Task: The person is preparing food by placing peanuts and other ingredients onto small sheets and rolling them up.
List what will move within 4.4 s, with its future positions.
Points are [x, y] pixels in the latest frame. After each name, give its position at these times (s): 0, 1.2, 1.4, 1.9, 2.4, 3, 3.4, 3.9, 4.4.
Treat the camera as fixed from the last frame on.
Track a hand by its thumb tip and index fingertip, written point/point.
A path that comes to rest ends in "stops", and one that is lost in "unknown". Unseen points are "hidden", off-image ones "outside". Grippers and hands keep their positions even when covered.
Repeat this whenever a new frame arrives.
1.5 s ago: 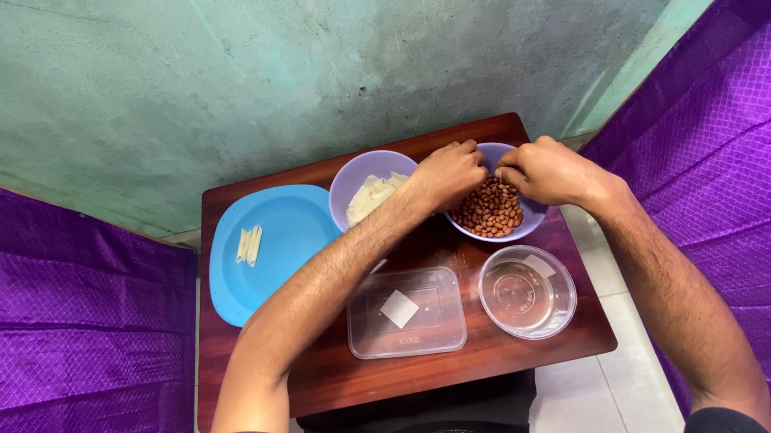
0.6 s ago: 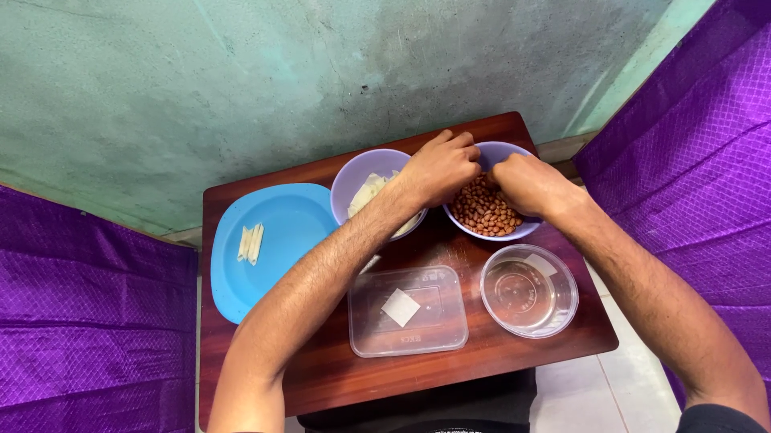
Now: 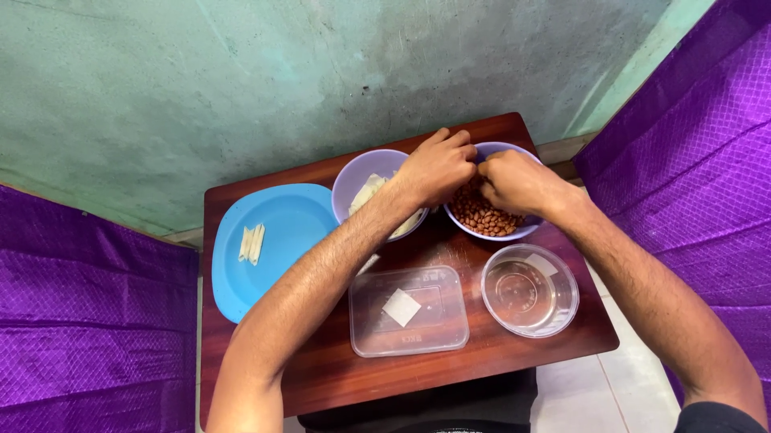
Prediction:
left hand: [463, 175]/[466, 172] [457, 179]/[457, 174] [456, 179]/[458, 172] [468, 215]/[464, 211] [468, 206]/[470, 190] [420, 231]/[412, 224] [389, 346]/[391, 330] [392, 348]/[387, 325] [390, 346]/[385, 324]
right hand: [485, 184]/[485, 183] [464, 204]/[465, 196] [472, 205]/[477, 195] [493, 205]/[493, 202] [498, 173]/[493, 166] [506, 182]/[496, 171] [465, 339]/[441, 333] [402, 325]/[398, 320] [397, 322]/[394, 321]

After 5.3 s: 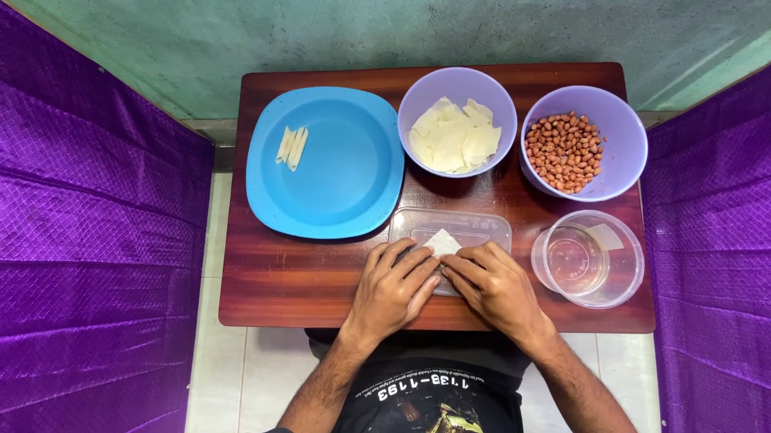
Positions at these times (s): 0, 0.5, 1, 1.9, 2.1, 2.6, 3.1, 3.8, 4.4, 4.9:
left hand: [439, 277]/[439, 261] [438, 276]/[437, 261] [438, 262]/[436, 260] [441, 258]/[436, 260] stops

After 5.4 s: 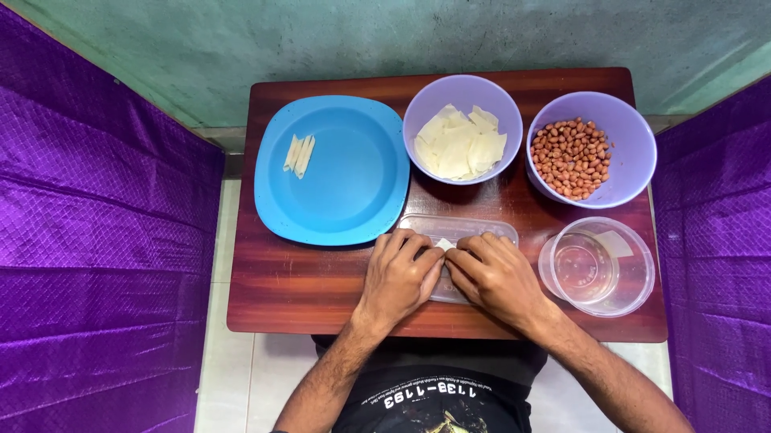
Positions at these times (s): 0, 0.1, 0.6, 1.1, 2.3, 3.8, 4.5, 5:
small white dough sheet: [445, 245] [444, 245] [442, 243] [440, 243] [437, 247] [451, 271] [474, 280] [483, 281]
left hand: [440, 257]/[440, 256] [440, 256]/[438, 255] [440, 256]/[440, 253] [440, 255]/[438, 251] [435, 252]/[432, 246] [457, 282]/[459, 265] [473, 287]/[477, 278] [483, 284]/[486, 278]
right hand: [448, 261]/[452, 259] [447, 260]/[453, 258] [451, 258]/[453, 255] [450, 253]/[450, 250] [449, 251]/[445, 243] [467, 279]/[470, 272] [479, 302]/[492, 275] [524, 314]/[576, 281]

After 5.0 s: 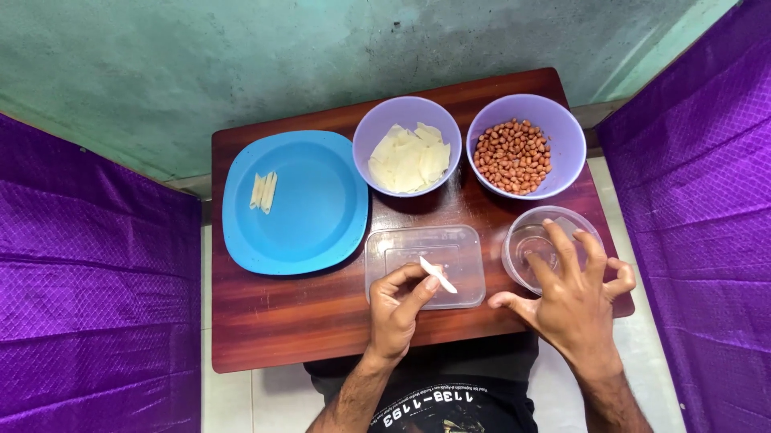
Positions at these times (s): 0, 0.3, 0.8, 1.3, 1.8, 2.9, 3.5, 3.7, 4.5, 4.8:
small white dough sheet: [438, 275] [441, 272] [453, 273] [452, 273] [451, 272] [438, 264] [430, 268] [424, 268] [425, 269] [416, 264]
left hand: [438, 278]/[442, 272] [440, 277]/[444, 265] [452, 278]/[458, 271] [452, 278]/[456, 269] [451, 278]/[452, 268] [444, 272]/[444, 263] [434, 276]/[433, 268] [433, 277]/[434, 269] [427, 275]/[430, 265] [423, 274]/[426, 269]
right hand: [487, 301]/[529, 262] [494, 296]/[530, 268] [453, 344]/[473, 269] [447, 341]/[462, 268] [446, 333]/[460, 261] [440, 338]/[445, 264] [432, 338]/[441, 263] [425, 329]/[434, 262] [424, 326]/[435, 263] [416, 324]/[425, 262]

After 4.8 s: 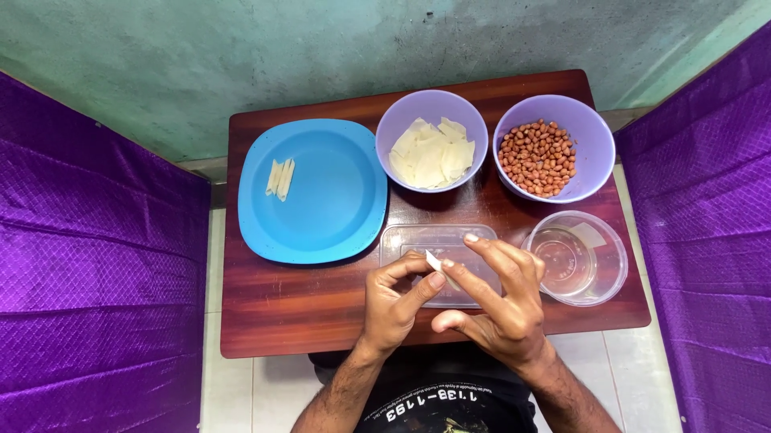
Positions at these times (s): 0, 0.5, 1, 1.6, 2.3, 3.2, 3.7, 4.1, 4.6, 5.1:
small white dough sheet: [437, 265] [420, 276] [401, 271] [386, 263] [384, 266] [384, 266] [359, 276] [345, 273] [321, 258] [280, 224]
left hand: [444, 275]/[448, 270] [420, 281]/[423, 279] [403, 275]/[405, 270] [399, 272]/[399, 261] [398, 274]/[399, 263] [391, 273]/[391, 262] [367, 282]/[366, 271] [345, 279]/[344, 268] [316, 271]/[307, 253] [280, 235]/[267, 225]
right hand: [436, 326]/[448, 263] [417, 321]/[434, 254] [404, 287]/[419, 248] [403, 285]/[405, 258] [403, 287]/[407, 262] [389, 275]/[400, 253] [373, 284]/[376, 258] [362, 279]/[363, 250] [334, 257]/[331, 229] [292, 217]/[284, 194]

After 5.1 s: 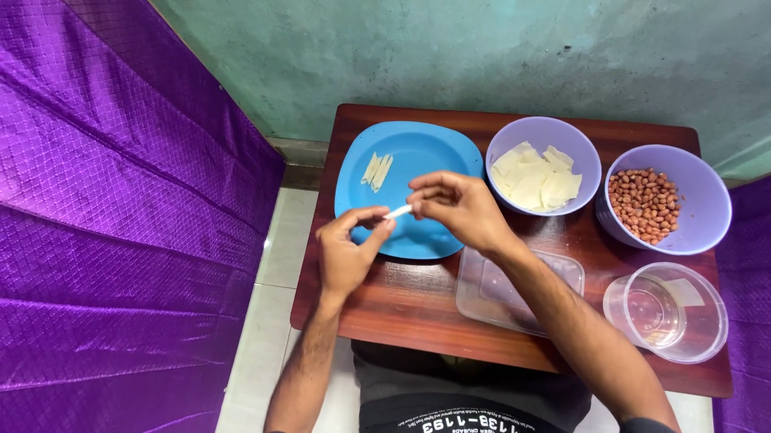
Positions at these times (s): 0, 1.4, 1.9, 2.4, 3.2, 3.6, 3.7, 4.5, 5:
small white dough sheet: [399, 212] [385, 174] stops
left hand: [397, 222]/[389, 210] [383, 191]/[379, 188] [378, 192]/[373, 182] [365, 187]/[370, 173] [369, 186]/[375, 173] [370, 186]/[376, 174] [371, 186]/[377, 176] [370, 188]/[381, 182] [373, 187]/[384, 179]
right hand: [412, 208]/[407, 185] [398, 162]/[388, 153] [405, 166]/[400, 150] [391, 180]/[392, 160] [397, 179]/[393, 161] [395, 179]/[391, 162] [395, 178]/[391, 162] [391, 172]/[381, 160] [388, 172]/[382, 164]

